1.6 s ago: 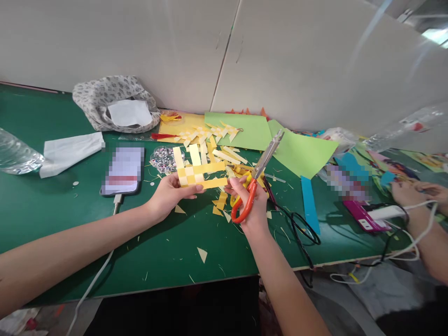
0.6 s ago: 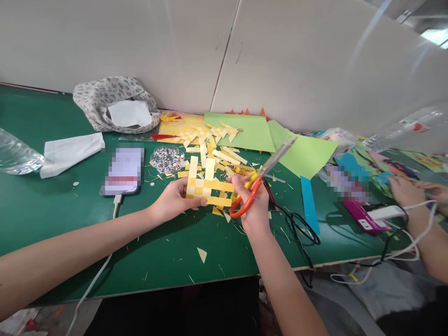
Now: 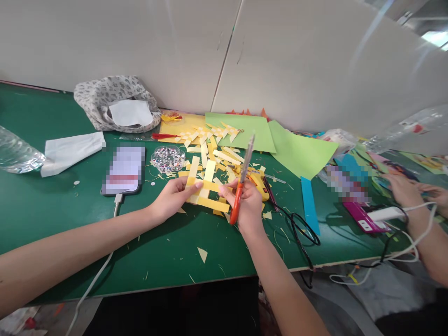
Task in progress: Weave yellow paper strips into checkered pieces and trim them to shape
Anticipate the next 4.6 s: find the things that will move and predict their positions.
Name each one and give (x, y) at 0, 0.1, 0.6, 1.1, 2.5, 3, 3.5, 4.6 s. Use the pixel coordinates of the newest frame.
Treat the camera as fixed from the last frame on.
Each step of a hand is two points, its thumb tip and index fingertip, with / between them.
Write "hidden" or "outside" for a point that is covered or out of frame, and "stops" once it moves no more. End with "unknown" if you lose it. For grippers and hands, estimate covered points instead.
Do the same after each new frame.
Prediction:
red and yellow handled scissors: (242, 180) (257, 177) (238, 182) (263, 177) (236, 183) (214, 189) stops
woven yellow checkered paper piece: (200, 189) (199, 189) (205, 197) (205, 198) (196, 160) (173, 151) (181, 156) (183, 157)
left hand: (205, 183)/(206, 187) (205, 182)/(206, 184) (208, 191)/(206, 197) (209, 195)/(208, 200) (202, 184)/(199, 182) (189, 171)/(185, 165) (195, 176)/(193, 173) (196, 177)/(194, 172)
right hand: (220, 187)/(231, 185) (233, 181)/(242, 183) (214, 192)/(228, 185) (235, 179)/(245, 182) (211, 193)/(226, 190) (207, 198)/(220, 194) (206, 199)/(220, 197) (203, 200)/(222, 203)

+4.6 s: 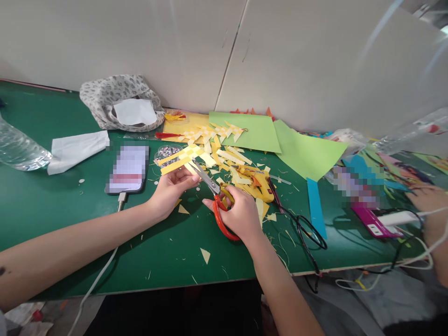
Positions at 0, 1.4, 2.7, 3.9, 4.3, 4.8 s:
red and yellow handled scissors: (218, 191) (258, 178) (221, 189) stops
woven yellow checkered paper piece: (186, 157) (215, 193) (204, 180) (204, 190) stops
left hand: (199, 177)/(197, 172) (205, 191)/(202, 193) (198, 173)/(196, 177) (204, 178)/(200, 183) stops
right hand: (206, 200)/(225, 204) (228, 189)/(242, 187) (214, 197)/(227, 192) (208, 201)/(222, 196) (209, 199)/(222, 192) (208, 201)/(222, 196)

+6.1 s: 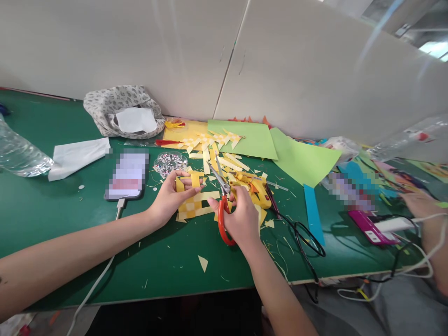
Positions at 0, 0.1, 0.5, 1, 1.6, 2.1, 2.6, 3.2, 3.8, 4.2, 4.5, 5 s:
red and yellow handled scissors: (225, 191) (223, 191) (217, 196) (216, 196) (215, 196) (215, 196) (216, 197) (216, 199) (225, 191) (236, 186) (233, 189) (248, 188)
woven yellow checkered paper piece: (190, 203) (189, 204) (188, 205) (188, 200) (190, 201) (191, 201) (190, 201) (188, 201) (190, 201) (193, 202) (208, 208) (202, 205)
left hand: (200, 186)/(188, 177) (200, 188)/(189, 177) (199, 185)/(191, 180) (198, 185)/(191, 183) (200, 187)/(194, 183) (200, 188)/(194, 183) (200, 188)/(194, 184) (200, 185)/(194, 184) (198, 181)/(192, 180) (200, 190)/(198, 176) (201, 213)/(216, 215) (201, 188)/(202, 185)
right hand: (214, 199)/(227, 193) (212, 200)/(225, 192) (206, 204)/(221, 195) (206, 203)/(222, 195) (205, 204)/(221, 195) (205, 205)/(220, 196) (205, 205)/(220, 198) (206, 205)/(223, 209) (213, 199)/(226, 194) (221, 193)/(229, 198) (214, 200)/(226, 197) (221, 201)/(233, 195)

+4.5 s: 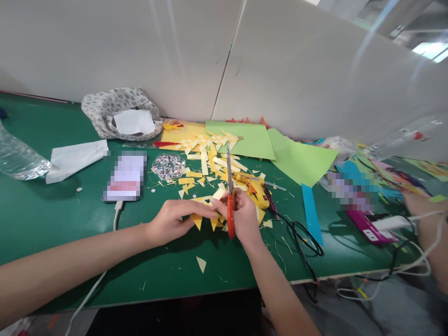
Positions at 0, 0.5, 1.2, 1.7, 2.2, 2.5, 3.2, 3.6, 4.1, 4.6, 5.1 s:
red and yellow handled scissors: (230, 189) (245, 188) (222, 194) (215, 198) (214, 200) (214, 200) (222, 192) (216, 195) (216, 195) (216, 197) (234, 191)
woven yellow checkered paper piece: (206, 209) (199, 205) (199, 191) (199, 200) (199, 203) (198, 203) (190, 195) (191, 198) (191, 200) (191, 200) (197, 214)
left hand: (198, 213)/(214, 216) (198, 189)/(200, 186) (193, 179)/(189, 180) (199, 187)/(198, 190) (200, 188)/(199, 190) (200, 188)/(199, 189) (193, 179)/(185, 178) (198, 188)/(196, 186) (199, 189)/(197, 186) (199, 189)/(196, 185) (207, 207)/(209, 196)
right hand: (212, 201)/(224, 198) (218, 201)/(231, 195) (211, 203)/(225, 196) (206, 206)/(218, 203) (205, 207)/(218, 206) (204, 207)/(219, 209) (212, 198)/(226, 194) (207, 203)/(221, 195) (207, 203)/(221, 197) (207, 204)/(227, 212) (213, 200)/(224, 197)

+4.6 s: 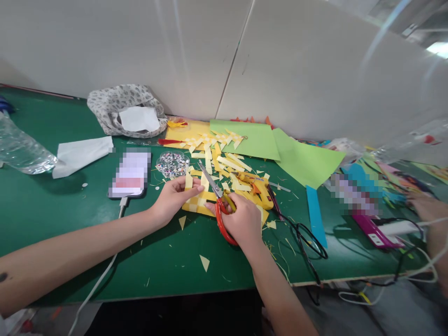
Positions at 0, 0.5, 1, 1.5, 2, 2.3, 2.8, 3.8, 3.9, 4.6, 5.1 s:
red and yellow handled scissors: (220, 196) (239, 191) (254, 187) (249, 189) (233, 192) (230, 189) (228, 200) (225, 201) stops
woven yellow checkered paper piece: (195, 199) (201, 213) (203, 184) (208, 173) (191, 165) (184, 163) (190, 162) stops
left hand: (204, 188)/(201, 184) (212, 206)/(213, 195) (207, 191)/(201, 179) (210, 199)/(213, 189) (199, 182)/(188, 173) (193, 176)/(180, 170) (198, 180)/(185, 172) (200, 183)/(189, 175) stops
right hand: (211, 203)/(231, 212) (218, 199)/(228, 197) (226, 196)/(238, 193) (221, 196)/(234, 195) (220, 199)/(233, 198) (222, 195)/(237, 199) (223, 209)/(237, 209) (214, 210)/(229, 204) (215, 210)/(228, 204) (216, 211)/(231, 211) (215, 211)/(234, 214)

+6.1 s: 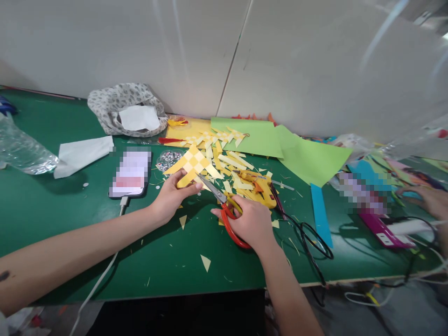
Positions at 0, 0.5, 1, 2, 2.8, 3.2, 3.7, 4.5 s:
red and yellow handled scissors: (223, 200) (223, 200) (227, 199) (255, 189) (260, 189) (266, 190) (257, 191) (270, 191)
woven yellow checkered paper piece: (193, 162) (194, 163) (192, 163) (201, 212) (206, 209) (215, 206) (213, 198) (226, 189)
left hand: (202, 185)/(198, 173) (203, 186)/(200, 174) (202, 185)/(197, 175) (197, 198)/(210, 193) (194, 174)/(210, 184) (212, 199)/(211, 195) (209, 190)/(209, 186) (210, 196)/(208, 183)
right hand: (214, 209)/(234, 212) (213, 209)/(232, 211) (217, 208)/(235, 208) (225, 205)/(237, 200) (227, 202)/(242, 198) (232, 198)/(246, 196) (227, 203)/(241, 199) (236, 196)/(250, 195)

